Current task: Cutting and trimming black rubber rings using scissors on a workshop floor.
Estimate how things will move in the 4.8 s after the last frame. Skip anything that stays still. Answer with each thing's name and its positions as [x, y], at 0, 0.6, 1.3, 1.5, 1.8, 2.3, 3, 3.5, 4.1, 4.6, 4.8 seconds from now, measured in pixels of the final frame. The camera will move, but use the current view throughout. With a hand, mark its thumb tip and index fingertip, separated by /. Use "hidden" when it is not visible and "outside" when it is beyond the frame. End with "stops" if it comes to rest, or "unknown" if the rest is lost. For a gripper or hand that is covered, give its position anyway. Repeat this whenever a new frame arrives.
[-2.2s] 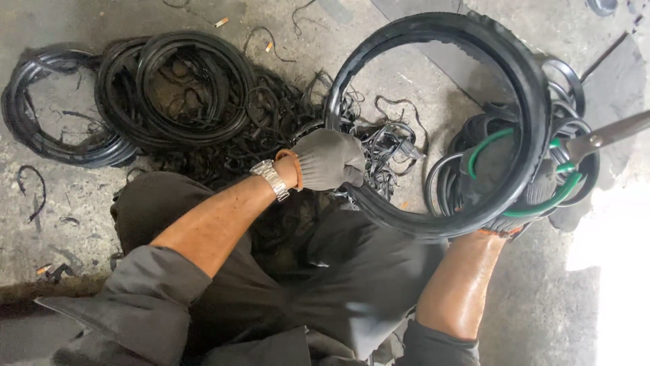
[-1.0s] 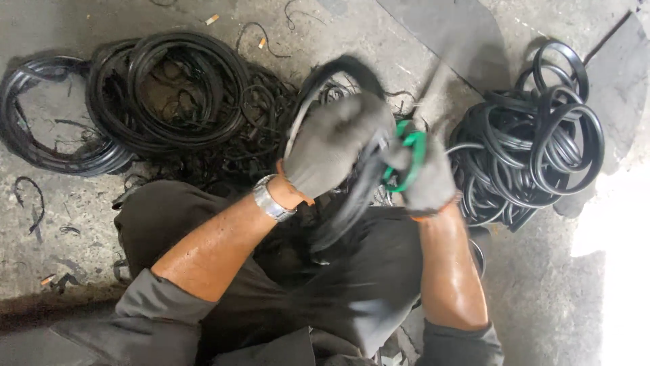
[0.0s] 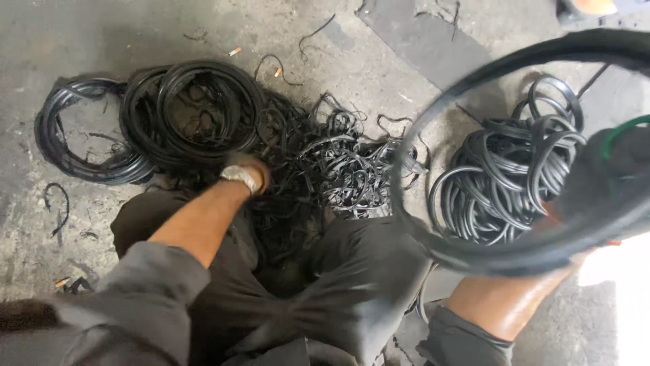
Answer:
black rubber ring: [538, 153] [492, 116] [445, 132] [482, 138] [554, 160] [490, 133] [374, 123] [428, 105] [405, 138] [348, 150] [352, 156]
green-handled scissors: [630, 137] [628, 131] [556, 141] [585, 161] [631, 161] [608, 145] [460, 101] [505, 119] [476, 95] [387, 100] [377, 107]
left hand: [251, 181]/[248, 178] [371, 184]/[368, 170] [340, 179]/[341, 179] [267, 187]/[265, 180] [248, 192]/[248, 190] [400, 188]/[387, 154] [335, 81]/[344, 95] outside/[80, 2] [288, 97]/[280, 105] [352, 153]/[338, 142] [326, 87]/[331, 90]
right hand: [622, 175]/[622, 158] [602, 121]/[594, 115] [543, 119]/[525, 110] [584, 140]/[563, 120] outside/[643, 154] [611, 122]/[579, 106] [436, 88]/[434, 88] [498, 97]/[496, 102] [448, 108]/[447, 98] [371, 116]/[371, 126] [362, 125]/[368, 126]

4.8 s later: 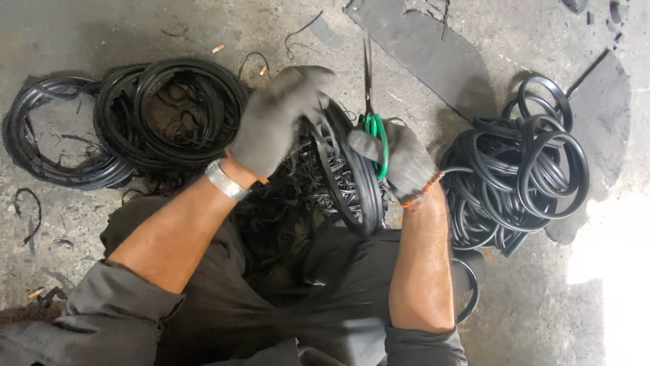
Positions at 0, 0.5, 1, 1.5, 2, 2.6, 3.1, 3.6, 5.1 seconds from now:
black rubber ring: [345, 165] [368, 156] [350, 137] [285, 126] [243, 99] [250, 96] [236, 96] [226, 101] [238, 104]
green-handled scissors: [370, 115] [434, 112] [406, 107] [358, 126] [378, 124] [358, 129] [327, 178] [310, 181] [313, 176]
left hand: [318, 97]/[323, 99] [263, 136]/[257, 116] [325, 112]/[324, 100] [270, 93]/[304, 72] [214, 58]/[263, 32] [226, 51]/[275, 20] [208, 48]/[258, 21] [195, 59]/[226, 32] [245, 83]/[265, 83]
right hand: [355, 133]/[361, 134] [409, 138]/[408, 120] [380, 127]/[380, 112] [335, 145]/[335, 132] [358, 132]/[369, 129] [352, 145]/[365, 129] [326, 202]/[339, 174] [307, 203]/[331, 172] [307, 197]/[333, 170]

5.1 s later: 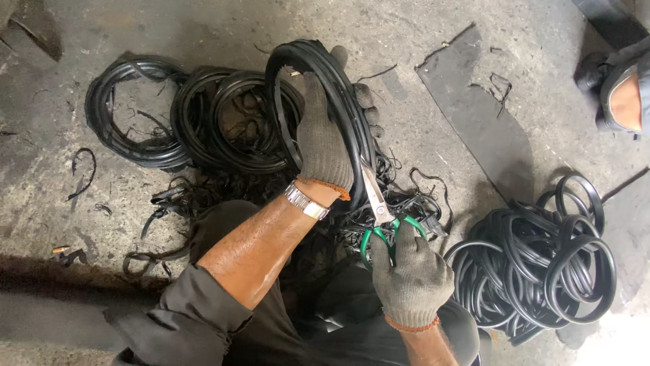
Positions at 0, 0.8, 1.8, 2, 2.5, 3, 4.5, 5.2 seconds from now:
black rubber ring: [320, 126] [331, 132] [359, 150] [368, 157] [355, 161] [325, 135] [369, 160] [334, 136]
green-handled scissors: [383, 217] [388, 210] [411, 189] [451, 206] [436, 224] [377, 230] [449, 206] [401, 224]
left hand: [332, 109]/[352, 116] [340, 110]/[365, 117] [387, 153]/[403, 161] [378, 135]/[397, 152] [352, 110]/[401, 106] [306, 70]/[363, 57] [382, 133]/[418, 127] [321, 76]/[382, 72]
right hand: [371, 234]/[405, 217] [378, 228]/[407, 216] [403, 206]/[419, 202] [451, 216]/[453, 205] [436, 232]/[438, 218] [366, 250]/[398, 232] [429, 219]/[434, 208] [392, 246]/[407, 231]

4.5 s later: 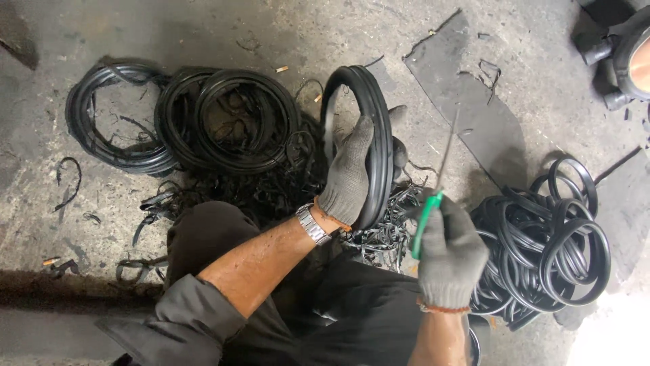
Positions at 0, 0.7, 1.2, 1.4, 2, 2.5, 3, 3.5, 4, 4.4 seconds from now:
black rubber ring: [355, 148] [318, 126] [302, 125] [301, 121] [315, 130] [351, 152] [341, 160] [300, 127] [288, 120] [296, 123]
green-handled scissors: [438, 191] [390, 211] [371, 216] [371, 214] [376, 210] [425, 201] [385, 212] [367, 219] [362, 213] [364, 212]
left hand: [367, 120]/[404, 113] [301, 63]/[365, 56] [280, 62]/[344, 41] [293, 69]/[345, 58] [335, 113]/[353, 102] [361, 126]/[412, 132] [310, 80]/[376, 75] [274, 60]/[347, 44] [267, 48]/[339, 33] [263, 132]/[306, 119]
right hand: [419, 205]/[424, 194] [382, 234]/[397, 218] [361, 241]/[392, 219] [362, 237]/[394, 217] [366, 233]/[397, 216] [403, 217]/[417, 201] [366, 237]/[379, 216] [362, 241]/[386, 220] [354, 235]/[385, 213] [355, 234]/[386, 213]

